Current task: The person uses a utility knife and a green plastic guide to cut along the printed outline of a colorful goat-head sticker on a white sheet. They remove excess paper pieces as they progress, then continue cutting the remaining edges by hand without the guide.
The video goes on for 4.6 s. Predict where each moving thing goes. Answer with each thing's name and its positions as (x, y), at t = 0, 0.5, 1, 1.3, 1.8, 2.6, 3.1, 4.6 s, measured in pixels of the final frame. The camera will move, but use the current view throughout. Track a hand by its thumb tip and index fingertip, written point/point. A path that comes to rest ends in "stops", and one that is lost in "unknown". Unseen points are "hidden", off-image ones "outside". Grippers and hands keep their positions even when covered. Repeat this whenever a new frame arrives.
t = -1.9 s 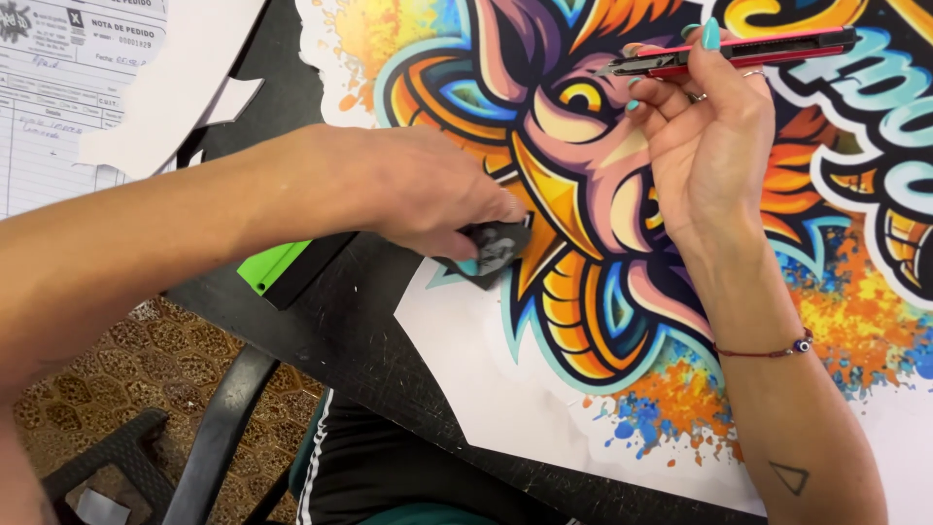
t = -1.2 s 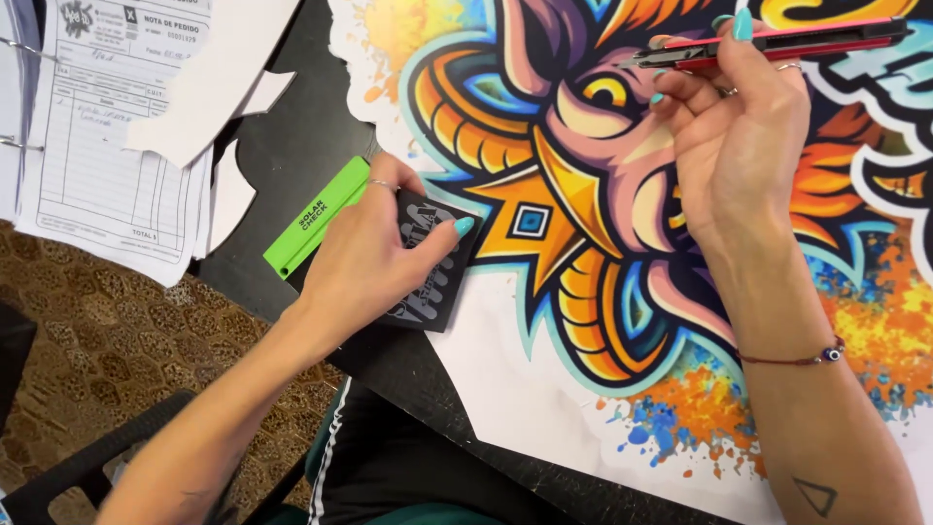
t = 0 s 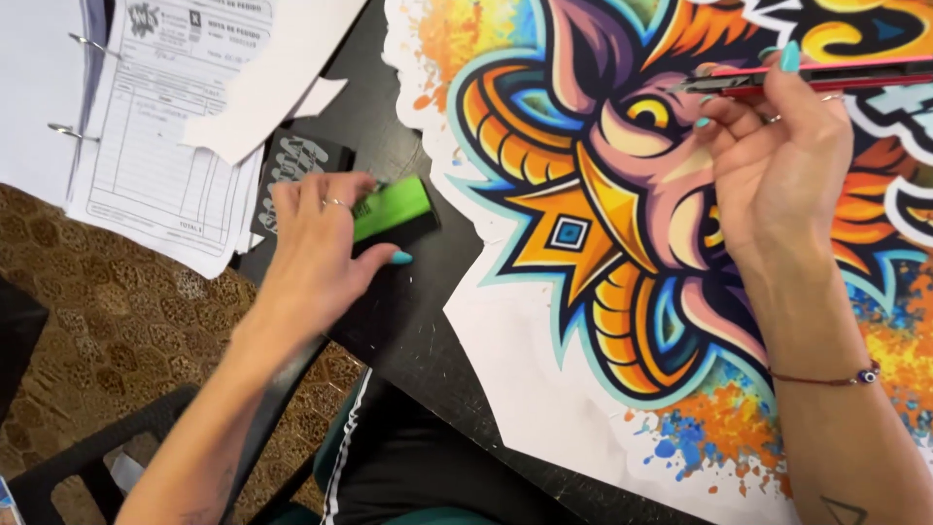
red utility knife: (816, 79) (817, 77) (812, 78) (812, 77) (807, 80) (809, 81) (819, 82) (838, 86)
green plastic squeegee: (376, 216) (462, 223) (456, 197) (454, 196) (454, 194) (447, 200) (445, 200) (299, 187)
black patterned block: (299, 182) (299, 182) (299, 182) (299, 182) (299, 182) (299, 182) (299, 182) (346, 168)
left hand: (399, 259)/(373, 192) (438, 242)/(456, 228) (432, 230)/(478, 206) (434, 226)/(477, 206) (434, 238)/(484, 200) (436, 243)/(481, 216) (421, 247)/(473, 214) (336, 145)/(292, 130)
right hand: (769, 71)/(760, 84) (767, 73)/(755, 75) (771, 75)/(751, 79) (769, 75)/(750, 77) (766, 75)/(743, 76) (769, 77)/(748, 77) (766, 78)/(760, 80) (801, 59)/(780, 65)

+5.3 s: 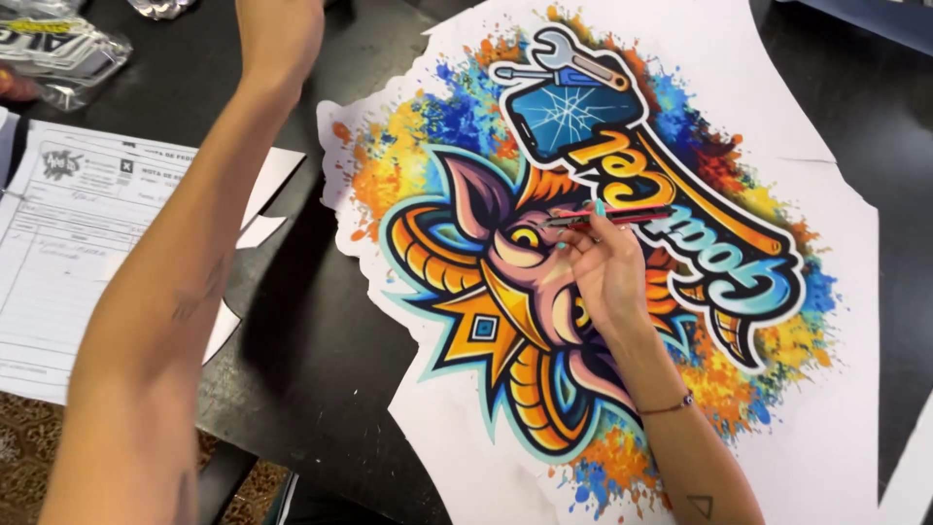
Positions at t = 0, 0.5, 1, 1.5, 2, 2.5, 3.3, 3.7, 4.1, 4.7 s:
red utility knife: (609, 217) (709, 337) outside (452, 469) (398, 427) (385, 421) (380, 423) (380, 421) (386, 424) (395, 428)
left hand: outside (355, 395)/(377, 375) (422, 495)/(437, 506) (343, 421)/(368, 357) (379, 405)/(422, 332) (376, 407)/(418, 329) stops
right hand: (594, 211)/(586, 213) (688, 334)/(663, 299) outside (445, 489)/(453, 438) (396, 461)/(405, 405) (389, 454)/(391, 400) (380, 456)/(390, 404) (375, 455)/(389, 398) (378, 459)/(394, 399) (391, 461)/(394, 397)

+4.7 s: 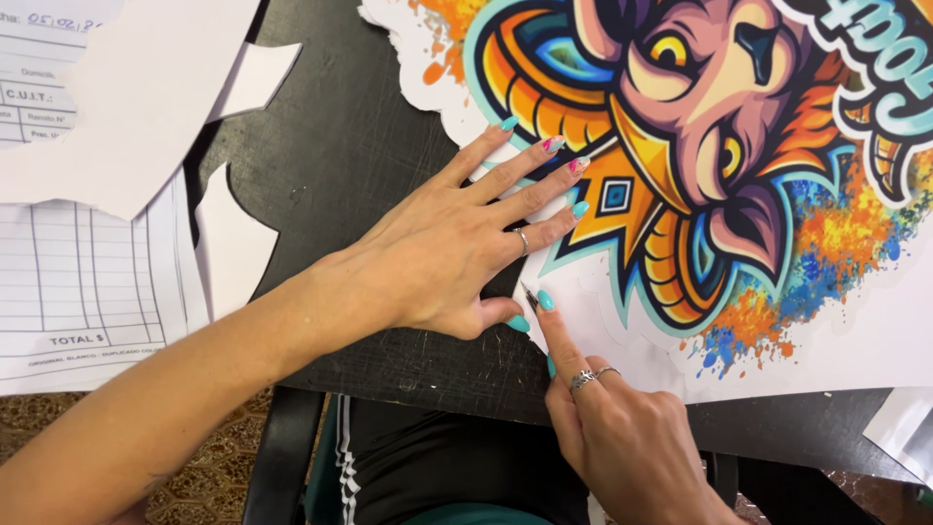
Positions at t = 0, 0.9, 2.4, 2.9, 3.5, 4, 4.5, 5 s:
red utility knife: (557, 343) (575, 347) (598, 351) (558, 325) (565, 315) (566, 323) (574, 322) (578, 329)
goat-head sticker sheet: (749, 61) (749, 61) (713, 78) (768, 67) (791, 46) stops
left hand: (519, 318)/(574, 217) (518, 317)/(578, 215) (536, 311)/(608, 200) (589, 237)/(664, 214) (594, 243)/(659, 215) (592, 239)/(668, 209) (593, 241)/(668, 203) (587, 243)/(661, 202)
right hand: (556, 379)/(550, 306) (590, 376)/(556, 312) (570, 373)/(629, 340) (541, 333)/(592, 315) (544, 328)/(595, 310) (552, 324)/(601, 291) (563, 322)/(611, 280) (565, 320)/(601, 284)

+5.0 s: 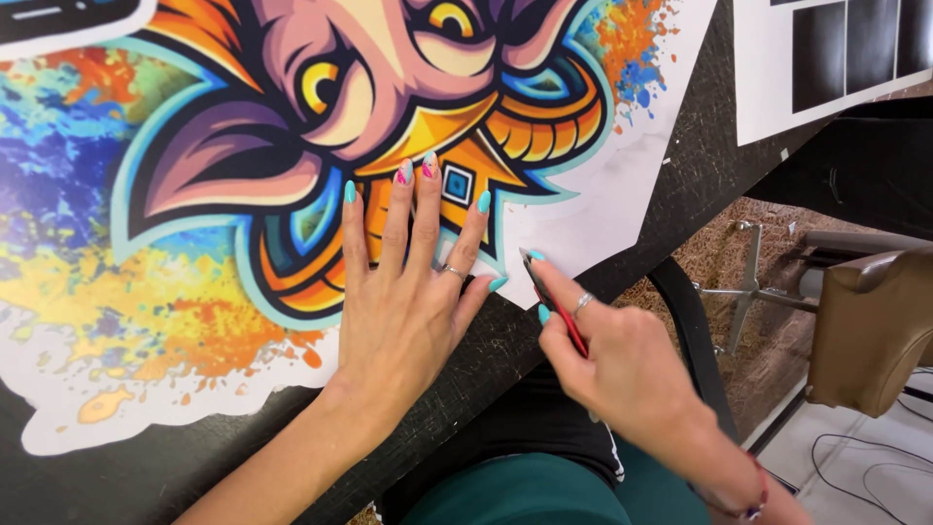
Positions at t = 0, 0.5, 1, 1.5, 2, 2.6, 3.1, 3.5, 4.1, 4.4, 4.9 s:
red utility knife: (563, 312) (556, 317) (563, 327) (567, 338) (552, 353) (545, 389) (687, 348) (766, 137) (598, 255) (580, 272) (578, 274)
goat-head sticker sheet: (362, 32) (362, 32) (362, 32) (362, 32) (362, 32) (362, 32) outside (370, 30) outside outside outside
left hand: (494, 277)/(482, 204) (492, 277)/(481, 204) (495, 278)/(481, 207) (497, 279)/(486, 206) (487, 274)/(480, 202) (499, 287)/(494, 212) (531, 285)/(536, 212) (519, 302)/(513, 244) (538, 310)/(476, 256) (530, 319)/(464, 268) (528, 321)/(465, 272)
right hand: (552, 323)/(532, 260) (552, 323)/(532, 258) (558, 332)/(537, 271) (562, 345)/(539, 280) (548, 357)/(540, 291) (538, 386)/(539, 318) (682, 364)/(700, 306) (767, 156)/(771, 95) (595, 250)/(554, 262) (579, 261)/(542, 278) (577, 261)/(540, 277)

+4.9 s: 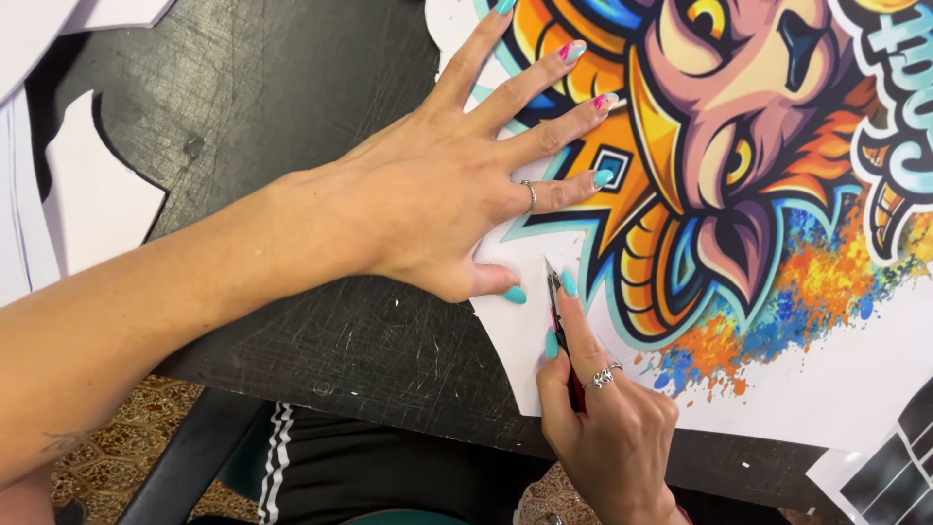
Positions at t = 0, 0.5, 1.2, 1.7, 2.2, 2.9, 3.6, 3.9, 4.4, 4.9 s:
red utility knife: (567, 350) (574, 354) (577, 361) (588, 350) (601, 339) (605, 332) (614, 350) (584, 384) (571, 381) (579, 376)
left hand: (505, 294)/(598, 190) (503, 337)/(600, 210) (502, 348)/(584, 221) (503, 351)/(578, 223) (504, 346)/(577, 221) (502, 346)/(581, 218) (501, 336)/(587, 211) (511, 337)/(596, 213) (515, 333)/(594, 211) (509, 347)/(593, 211)
right hand: (572, 348)/(566, 299) (577, 357)/(562, 288) (579, 369)/(553, 300) (600, 364)/(561, 304) (623, 368)/(570, 297) (631, 367)/(580, 300) (628, 376)/(590, 315) (581, 391)/(583, 337) (567, 381)/(575, 328) (574, 379)/(572, 312)

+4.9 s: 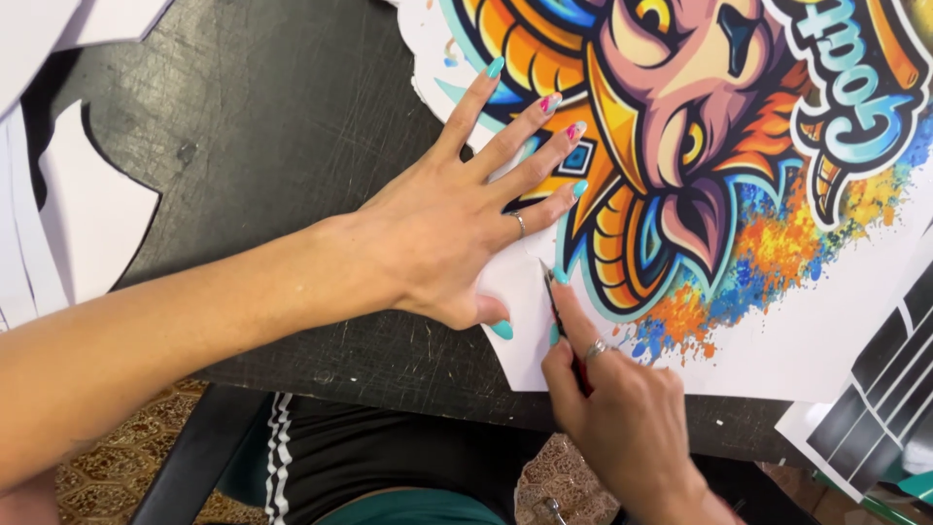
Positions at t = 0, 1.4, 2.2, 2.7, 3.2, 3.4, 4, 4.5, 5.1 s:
red utility knife: (570, 343) (570, 367) (579, 373) (603, 399) (649, 475) outside (692, 213) (721, 147) (672, 168)
goat-head sticker sheet: (729, 51) (729, 51) (729, 51) (729, 51) (729, 51) (729, 51) (752, 56) (713, 47) (734, 25)
left hand: (505, 322)/(572, 191) (498, 327)/(569, 207) (498, 328)/(568, 210) (503, 332)/(578, 211) (560, 351)/(635, 217) (591, 400)/(528, 246) (572, 285)/(553, 250) (544, 295)/(522, 270) (590, 315)/(557, 269)
right hand: (565, 347)/(560, 285) (572, 366)/(556, 311) (583, 376)/(563, 330) (604, 402)/(585, 360) (641, 471)/(648, 433) outside/(791, 505) (687, 233)/(718, 182) (711, 169)/(719, 184) (673, 198)/(691, 202)

